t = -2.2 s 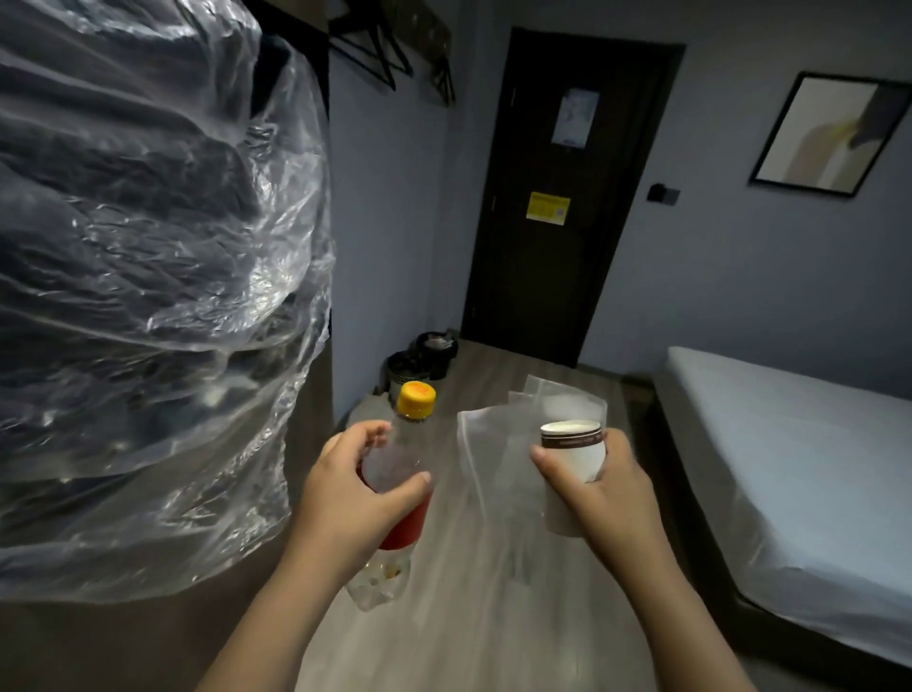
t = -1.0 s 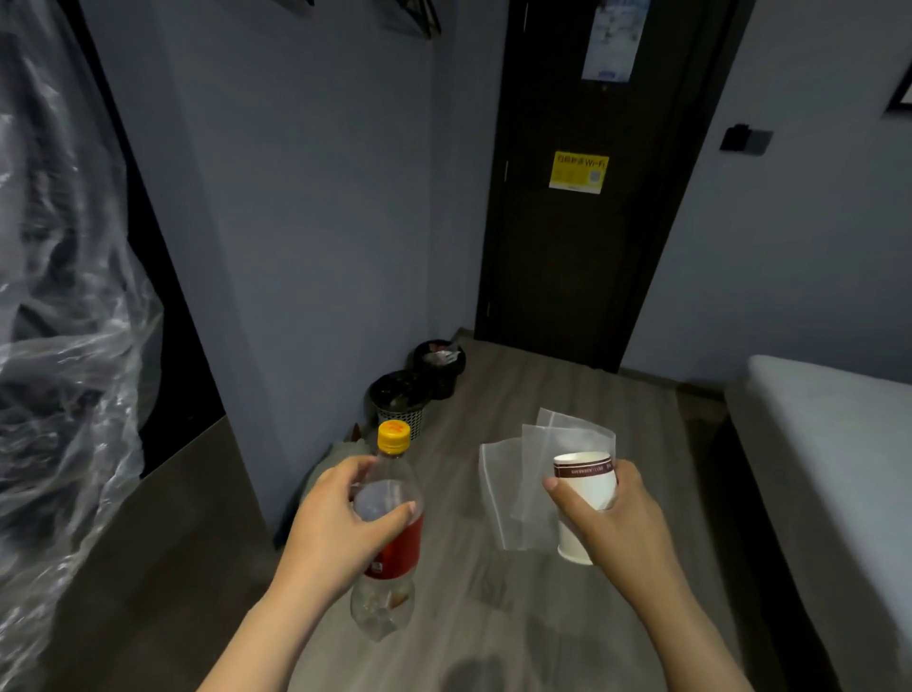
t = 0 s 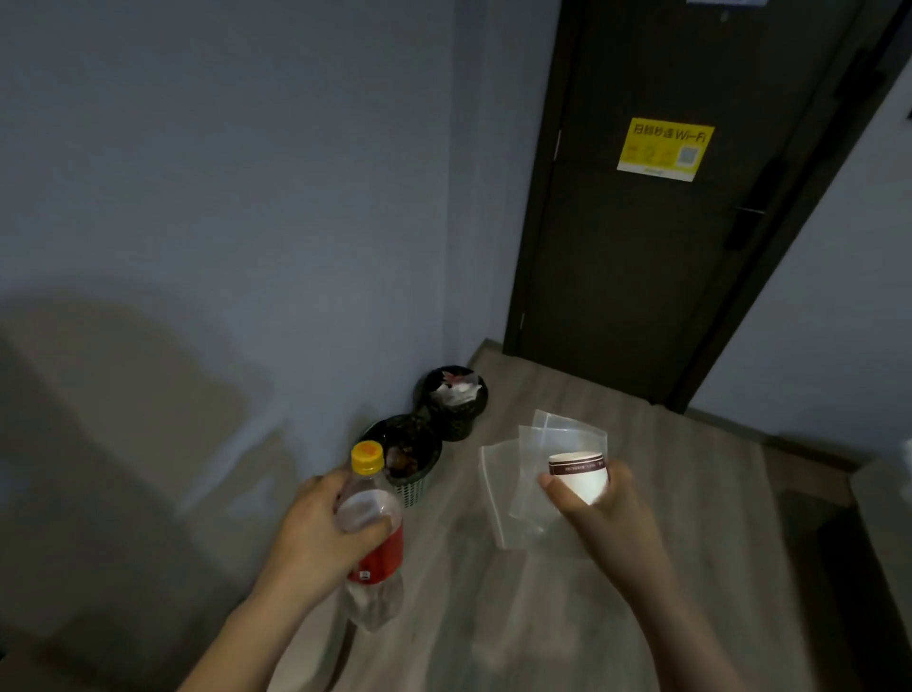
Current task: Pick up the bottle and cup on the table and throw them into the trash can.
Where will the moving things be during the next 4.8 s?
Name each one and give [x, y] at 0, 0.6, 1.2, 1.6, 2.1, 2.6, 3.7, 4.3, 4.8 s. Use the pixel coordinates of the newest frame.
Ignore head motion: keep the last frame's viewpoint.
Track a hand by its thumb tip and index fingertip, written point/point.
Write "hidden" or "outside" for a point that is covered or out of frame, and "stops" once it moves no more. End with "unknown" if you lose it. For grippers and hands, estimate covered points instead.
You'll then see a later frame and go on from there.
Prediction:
clear bottle with red label and yellow cap: [372, 537] [384, 413] [378, 380] [389, 384] [394, 419] [393, 439] [421, 452] stops
white paper cup with clear plastic bags: [566, 482] [500, 357] [466, 319] [466, 305] [456, 341] [459, 370] [451, 382] [450, 404] [454, 391]
left hand: [396, 522]/[372, 484] [395, 391]/[382, 374] [382, 347]/[378, 346] [399, 346]/[386, 345] [403, 378]/[391, 377] [407, 402]/[397, 399] [422, 398]/[416, 400] [425, 402]/[418, 405] [427, 379]/[421, 382]
right hand: [546, 478]/[577, 469] [487, 353]/[508, 348] [454, 315]/[471, 313] [456, 306]/[468, 300] [446, 341]/[455, 338] [449, 371]/[459, 365] [444, 379]/[457, 369] [445, 400]/[452, 399] [459, 379]/[459, 375]

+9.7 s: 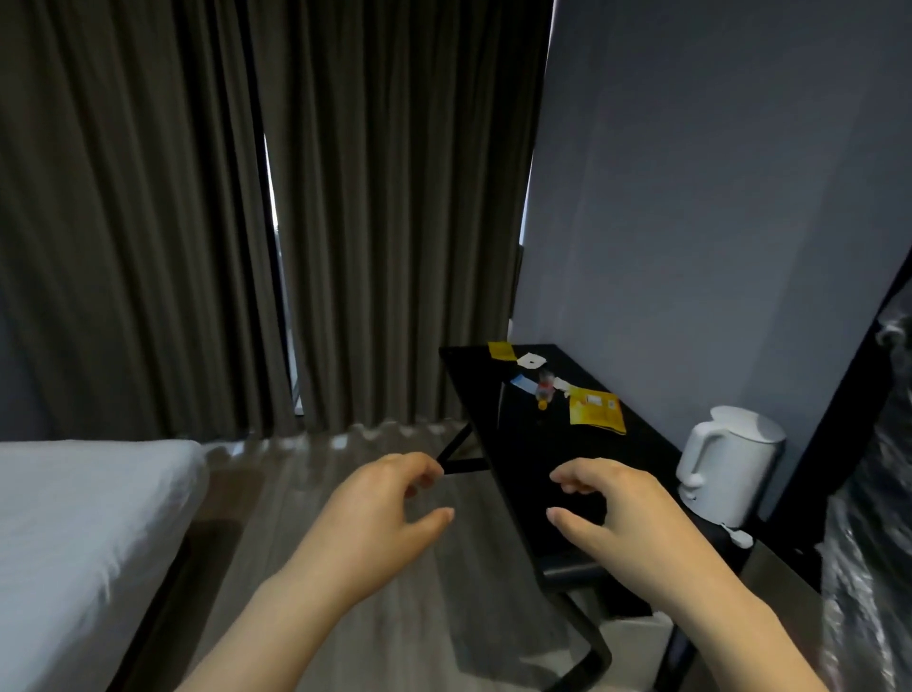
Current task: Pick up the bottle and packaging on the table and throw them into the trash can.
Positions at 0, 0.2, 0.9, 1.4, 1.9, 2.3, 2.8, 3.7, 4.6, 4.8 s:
slim clear bottle with red and black label: [544, 390] [544, 390] [544, 390] [544, 390] [544, 390] [544, 390] [544, 390] [548, 388] [560, 389] [564, 389]
blue plastic packet: [524, 384] [524, 384] [524, 384] [524, 384] [524, 384] [524, 384] [524, 384] [534, 383] [549, 390] [549, 397]
left hand: [455, 506]/[451, 466] [432, 428]/[431, 404] [480, 354]/[480, 344] [484, 345]/[486, 337] [476, 334]/[478, 325] [490, 335]/[493, 331] [508, 339]/[513, 338] [527, 369]/[538, 370] [554, 380]/[561, 377] [555, 389]/[571, 381]
right hand: [543, 509]/[539, 470] [509, 437]/[509, 411] [524, 363]/[527, 353] [524, 356]/[529, 349] [509, 350]/[515, 346] [526, 353]/[528, 351] [535, 363]/[542, 367] [539, 386]/[556, 392] [553, 384]/[573, 393] [556, 385]/[575, 393]

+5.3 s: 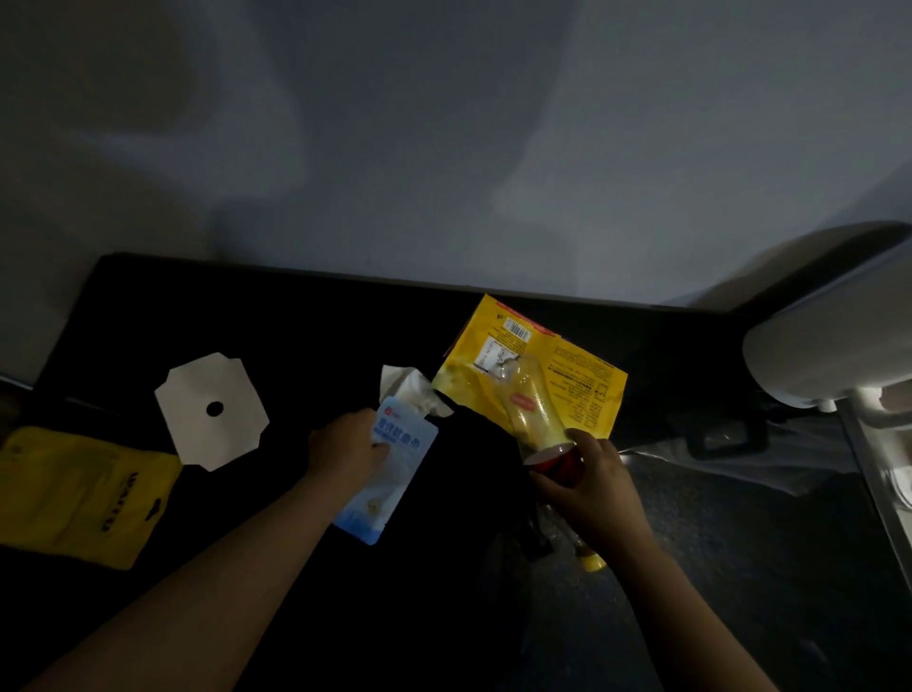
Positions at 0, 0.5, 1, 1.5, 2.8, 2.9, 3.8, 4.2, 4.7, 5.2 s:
slim clear bottle with red and black label: [549, 455] [544, 445] [529, 451] [611, 503] hidden hidden outside outside outside outside
blue plastic packet: [388, 469] [389, 465] [371, 465] [417, 486] outside outside outside outside outside outside
crumpled white tissue: [408, 391] [382, 401] [368, 387] [414, 394] outside outside outside outside outside outside
left hand: [386, 438]/[373, 414] [391, 435]/[380, 439] [368, 442]/[361, 443] [426, 451]/[415, 446] outside outside outside outside outside outside
right hand: [531, 473]/[562, 429] [526, 464]/[556, 416] [512, 475]/[542, 417] [584, 528]/[624, 469] unknown

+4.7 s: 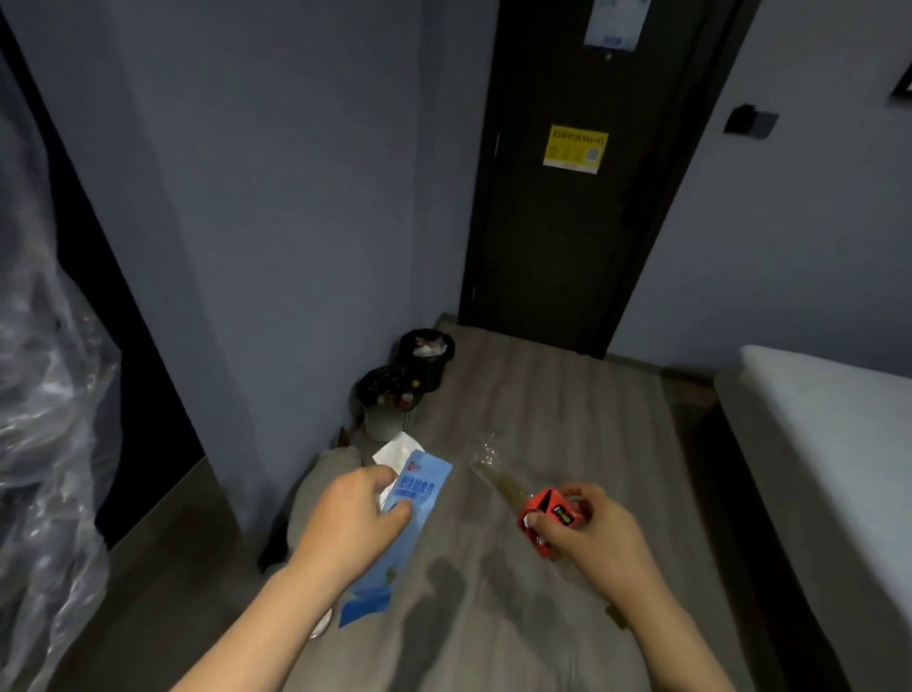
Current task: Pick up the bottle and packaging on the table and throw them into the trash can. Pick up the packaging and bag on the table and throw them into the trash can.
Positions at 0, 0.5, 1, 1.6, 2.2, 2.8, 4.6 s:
slim clear bottle with red and black label: [546, 519] [516, 371] [499, 314] [435, 303] [403, 301] hidden hidden
blue plastic packet: [398, 537] [417, 389] [421, 326] [372, 297] [382, 288] [428, 279] [437, 256]
crumpled white tissue: [395, 454] [413, 336] [414, 290] [369, 275] [370, 279] [422, 273] hidden
left hand: [405, 494]/[391, 509] [420, 359]/[410, 367] [422, 305]/[416, 310] [371, 289]/[371, 287] [376, 285]/[378, 287] [426, 279]/[424, 280] [432, 265]/[424, 267]
right hand: [528, 519]/[551, 499] [505, 373]/[516, 364] [490, 309]/[499, 305] [427, 296]/[438, 298] [415, 291]/[420, 296] [465, 291]/[469, 295] [455, 260]/[450, 259]

